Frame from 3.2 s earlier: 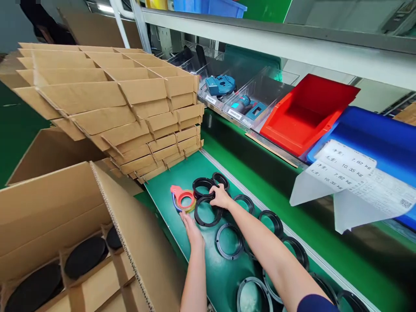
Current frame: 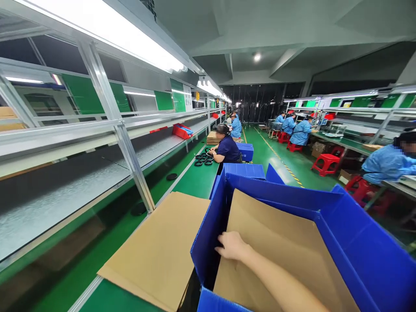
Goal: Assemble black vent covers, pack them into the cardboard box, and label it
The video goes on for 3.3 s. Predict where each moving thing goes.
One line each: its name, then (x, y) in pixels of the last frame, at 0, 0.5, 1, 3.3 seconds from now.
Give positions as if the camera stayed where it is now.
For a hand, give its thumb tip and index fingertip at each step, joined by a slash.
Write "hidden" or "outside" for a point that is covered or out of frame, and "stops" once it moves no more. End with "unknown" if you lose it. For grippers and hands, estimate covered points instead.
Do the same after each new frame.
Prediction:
flat cardboard sheet: (280, 256) outside outside (159, 238)
right hand: (217, 250)/(222, 246) (203, 299)/outside unknown

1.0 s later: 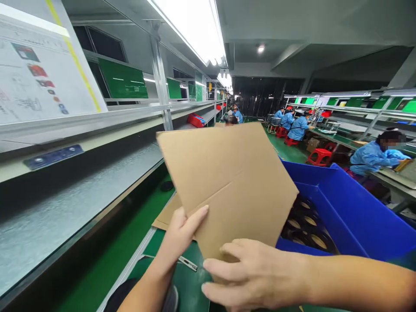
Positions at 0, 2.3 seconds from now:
flat cardboard sheet: (228, 191) (192, 202)
left hand: (208, 208)/(211, 201) (225, 209)/(228, 202)

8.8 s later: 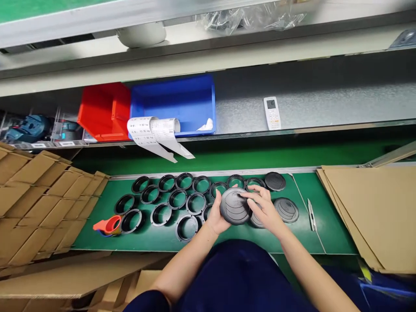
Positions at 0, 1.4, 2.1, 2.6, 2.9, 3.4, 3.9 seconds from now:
black round vent cover: (235, 206) (266, 217) (264, 213) (261, 213) (249, 211) (248, 217) (257, 186)
left hand: (218, 190)/(235, 187) (239, 196)/(261, 199) (238, 193)/(260, 200) (238, 193)/(258, 203) (233, 197)/(248, 205) (236, 203)/(248, 210) (222, 213)/(228, 217)
right hand: (250, 203)/(242, 198) (271, 209)/(258, 210) (274, 202)/(258, 204) (273, 202)/(255, 203) (255, 225)/(247, 210) (244, 234)/(245, 199) (249, 195)/(255, 177)

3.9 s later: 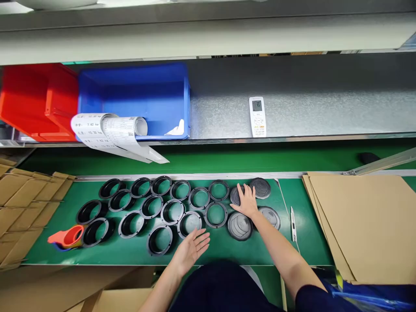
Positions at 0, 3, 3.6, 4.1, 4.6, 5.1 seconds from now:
black round vent cover: (239, 195) outside outside outside stops
black round vent cover: (239, 225) outside (85, 310) outside outside outside
left hand: (197, 228)/(204, 230) outside outside outside outside outside
right hand: (231, 204)/(238, 184) outside outside/(79, 303) outside/(73, 307) outside outside/(74, 311)

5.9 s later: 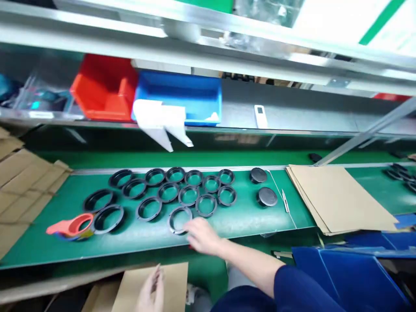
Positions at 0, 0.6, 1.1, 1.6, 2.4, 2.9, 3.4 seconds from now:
black round vent cover: (258, 175) (261, 172) (240, 198) outside outside outside hidden
black round vent cover: (267, 197) (267, 197) hidden hidden outside outside hidden
left hand: (173, 267)/(170, 260) (263, 185)/(262, 170) (250, 211)/(242, 190) outside outside outside (174, 265)/(168, 257)
right hand: (188, 239)/(183, 230) (259, 206)/(261, 191) unknown

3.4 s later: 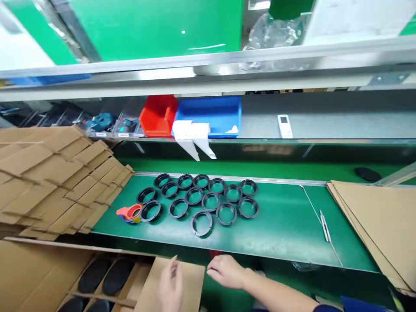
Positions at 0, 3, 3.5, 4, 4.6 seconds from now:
black round vent cover: (368, 174) (368, 174) (356, 165) (317, 156) (276, 175)
right hand: (209, 273)/(208, 273) (331, 175)/(327, 176) (354, 169)/(350, 170) (313, 163)/(313, 166) (285, 186)/(280, 189)

